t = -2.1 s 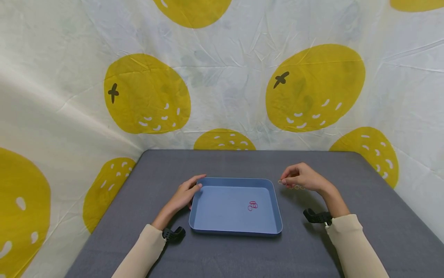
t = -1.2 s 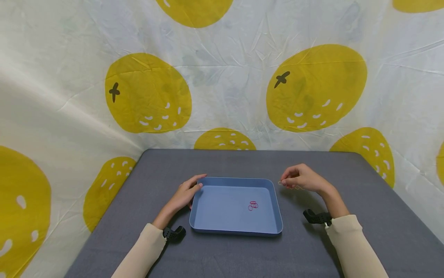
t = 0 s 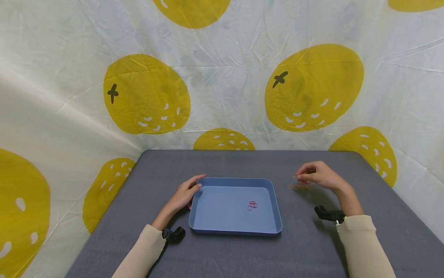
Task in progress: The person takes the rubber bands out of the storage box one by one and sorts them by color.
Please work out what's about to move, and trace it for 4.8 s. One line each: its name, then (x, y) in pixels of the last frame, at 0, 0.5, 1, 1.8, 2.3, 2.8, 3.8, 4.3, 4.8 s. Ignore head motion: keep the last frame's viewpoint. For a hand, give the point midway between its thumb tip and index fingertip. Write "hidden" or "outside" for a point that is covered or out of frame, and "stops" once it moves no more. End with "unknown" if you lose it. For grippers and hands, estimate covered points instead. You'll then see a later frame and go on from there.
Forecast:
yellow rubber band: (294, 178) (310, 182) (314, 186) stops
right hand: (303, 179) (317, 182) (321, 187) (324, 188) (322, 182) (314, 174) (282, 180) (264, 189) (261, 192)

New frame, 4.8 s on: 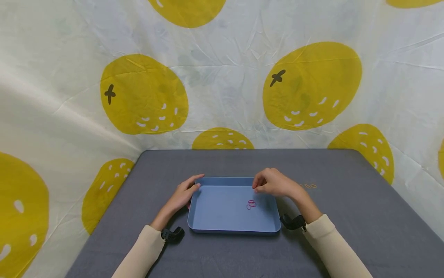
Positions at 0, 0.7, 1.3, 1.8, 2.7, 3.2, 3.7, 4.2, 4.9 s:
red rubber band: (250, 202) (250, 202) (250, 202) (251, 201) (251, 192) (262, 187) (279, 188) (290, 190) (292, 195)
right hand: (260, 192) (250, 189) (254, 199) (256, 201) (257, 191) (267, 187) (285, 188) (295, 190) (298, 196)

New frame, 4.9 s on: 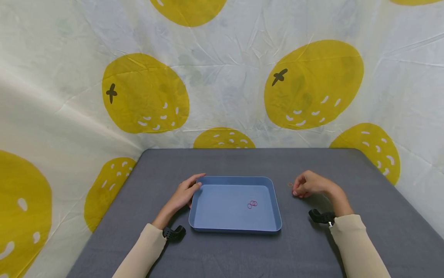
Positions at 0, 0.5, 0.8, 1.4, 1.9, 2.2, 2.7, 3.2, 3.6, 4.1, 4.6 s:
right hand: (300, 195) (298, 198) (299, 197) (298, 189) (292, 185) (285, 183) (268, 183) (254, 186) (250, 194) (252, 200) (257, 202)

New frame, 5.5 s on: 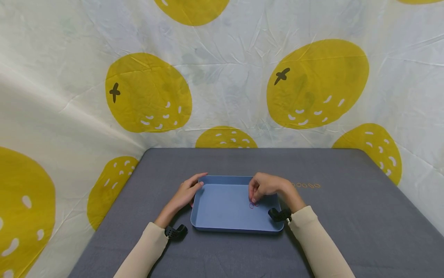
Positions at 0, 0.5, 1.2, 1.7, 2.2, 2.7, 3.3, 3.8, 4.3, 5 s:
red rubber band: (253, 202) (251, 199) (251, 195) (255, 193) (265, 190) (281, 192) (298, 194) (302, 197) stops
right hand: (258, 202) (256, 198) (255, 194) (261, 192) (271, 189) (287, 190) (305, 193) (308, 197) (308, 198) (309, 194)

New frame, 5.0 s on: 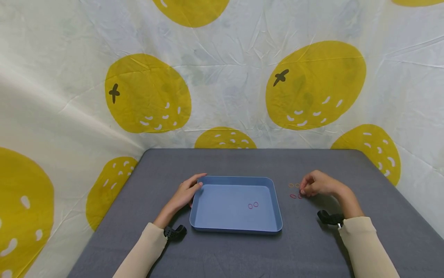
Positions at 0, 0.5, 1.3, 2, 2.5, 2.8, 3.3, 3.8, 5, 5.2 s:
right hand: (308, 194) (303, 190) (282, 184) (258, 187) (253, 194) (254, 200) (254, 205) (255, 208) (255, 203) (254, 201)

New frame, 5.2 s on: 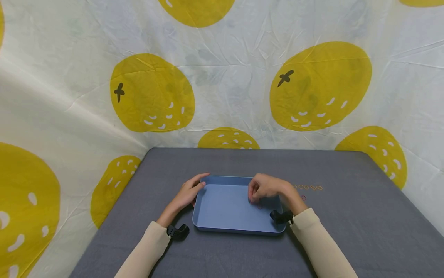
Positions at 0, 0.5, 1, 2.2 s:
red rubber band: (252, 202) (254, 198) (265, 194) (299, 195)
right hand: (257, 201) (259, 197) (271, 193) (307, 194)

